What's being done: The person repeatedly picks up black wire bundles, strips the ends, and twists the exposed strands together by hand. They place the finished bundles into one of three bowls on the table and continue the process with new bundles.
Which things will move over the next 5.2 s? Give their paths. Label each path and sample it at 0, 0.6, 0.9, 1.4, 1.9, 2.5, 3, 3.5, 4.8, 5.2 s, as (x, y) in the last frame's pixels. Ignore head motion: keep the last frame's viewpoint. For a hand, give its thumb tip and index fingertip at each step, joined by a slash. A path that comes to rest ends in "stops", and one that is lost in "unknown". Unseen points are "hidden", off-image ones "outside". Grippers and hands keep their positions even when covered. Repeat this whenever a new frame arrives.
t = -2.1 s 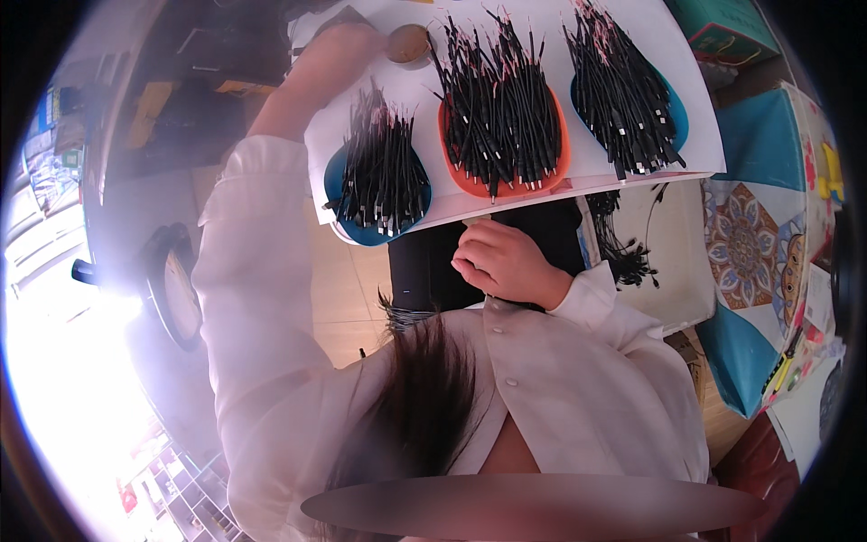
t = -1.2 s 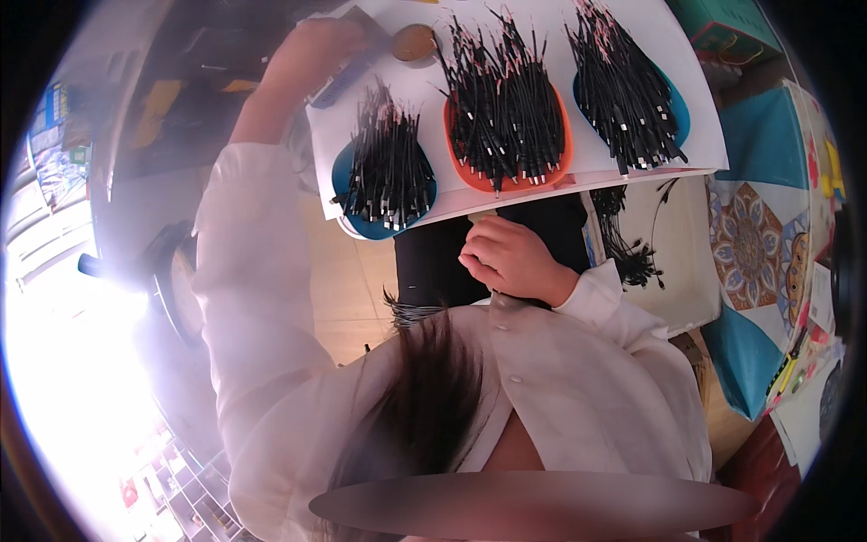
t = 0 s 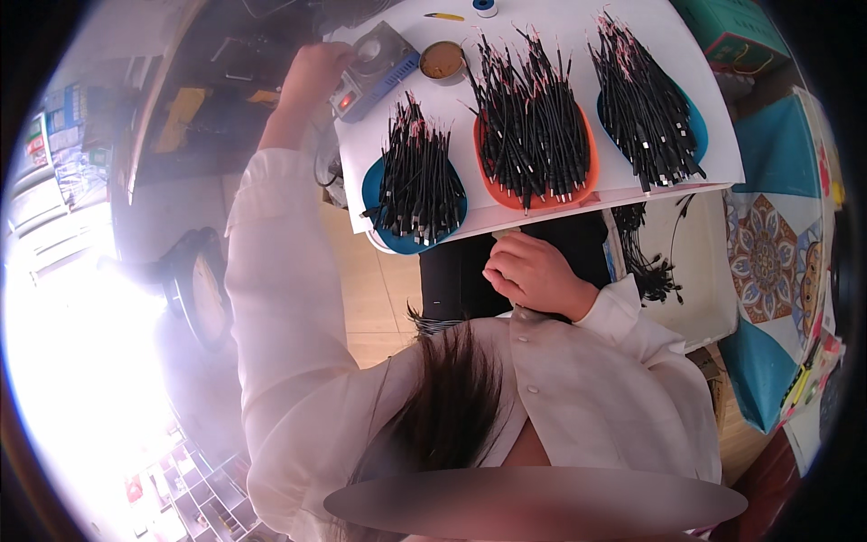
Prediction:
black multi-lead cable assembly: hidden (228, 259) (509, 423) (742, 276) (625, 219) hidden hidden hidden hidden hidden
short black wire with connector: hidden hidden hidden hidden hidden hidden (410, 128) (464, 226) (450, 291) (441, 296)
short black wire with connector: hidden hidden hidden hidden hidden hidden (513, 105) (498, 236) (483, 259) (453, 286)
left hand: (350, 59)/(349, 53) (214, 275)/(202, 255) (516, 475)/(531, 426) (441, 301)/(450, 285) (430, 168)/(421, 168) (440, 143)/(434, 141) (427, 135)/(416, 135) (450, 196)/(480, 190) (431, 265)/(457, 259) (433, 285)/(461, 283)
right hand: (490, 275)/(498, 271) (464, 317)/(463, 298) (480, 423)/(489, 382) (730, 281)/(725, 273) (619, 211)/(628, 211) (493, 125)/(517, 126) (502, 108)/(513, 106) (502, 247)/(515, 244) (493, 281)/(507, 281) (469, 302)/(480, 300)

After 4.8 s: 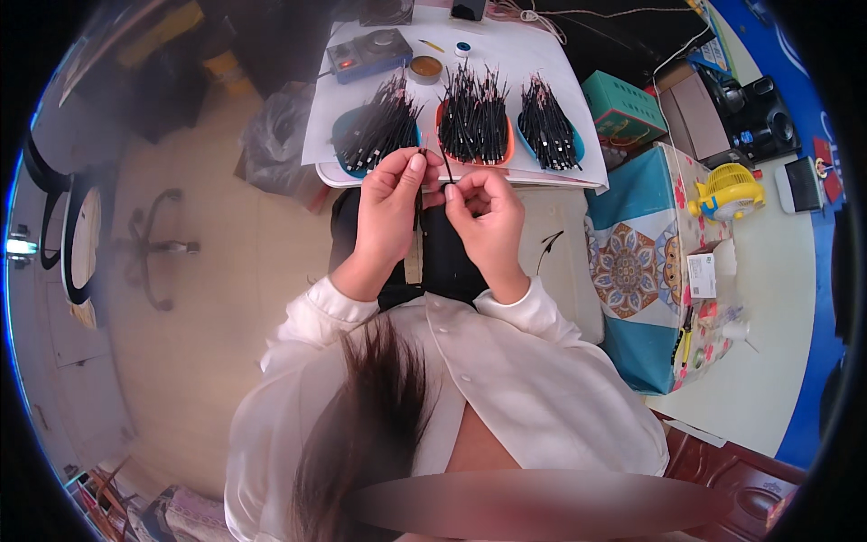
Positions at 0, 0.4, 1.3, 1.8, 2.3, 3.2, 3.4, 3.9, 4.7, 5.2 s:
short black wire with connector: (420, 183) (418, 179) (428, 186) (430, 188) (428, 187) (435, 204) (436, 205) (372, 214) (295, 307) (291, 282)
short black wire with connector: (447, 167) (427, 174) (436, 178) (436, 184) (435, 184) (441, 201) (442, 202) (375, 214) (299, 310) (297, 285)
left hand: (415, 155)/(436, 155) (420, 162)/(437, 170) (428, 175)/(443, 182) (423, 181)/(438, 195) (422, 181)/(435, 189) (425, 200)/(438, 211) (429, 203)/(443, 204) (357, 214)/(374, 217) (272, 273)/(286, 269) (265, 256)/(281, 244)
right hand: (449, 187)/(461, 187) (430, 197)/(442, 194) (448, 167)/(449, 166) (451, 177)/(448, 170) (449, 184)/(452, 180) (452, 190)/(446, 182) (454, 189)/(448, 189) (405, 215)/(393, 210) (378, 283)/(382, 278) (384, 327)/(388, 323)

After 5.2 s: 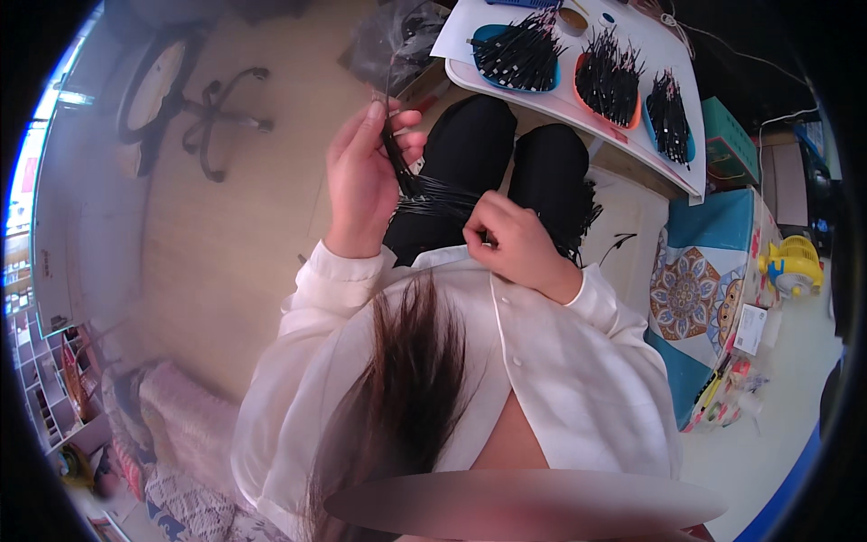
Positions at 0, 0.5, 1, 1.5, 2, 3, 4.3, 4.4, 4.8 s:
short black wire with connector: (393, 149) (469, 145) (494, 150) (507, 165) (512, 187) (511, 195) (506, 200) stops
short black wire with connector: (398, 154) (474, 146) (499, 151) (510, 167) (516, 188) (514, 195) (509, 201) stops
long black cable: (485, 238) (478, 259) (472, 258) (475, 258) (470, 259) stops
left hand: (375, 112)/(397, 107) (469, 149)/(482, 146) (489, 153)/(505, 157) (501, 170)/(515, 177) (509, 190)/(521, 202) (509, 199)/(522, 206) (503, 199)/(513, 214) stops
right hand: (470, 236)/(477, 232) (520, 141)/(515, 132) (518, 155)/(518, 146) (532, 163)/(519, 164) (530, 170)/(523, 168) (521, 182)/(519, 183) (516, 188)/(508, 188) stops

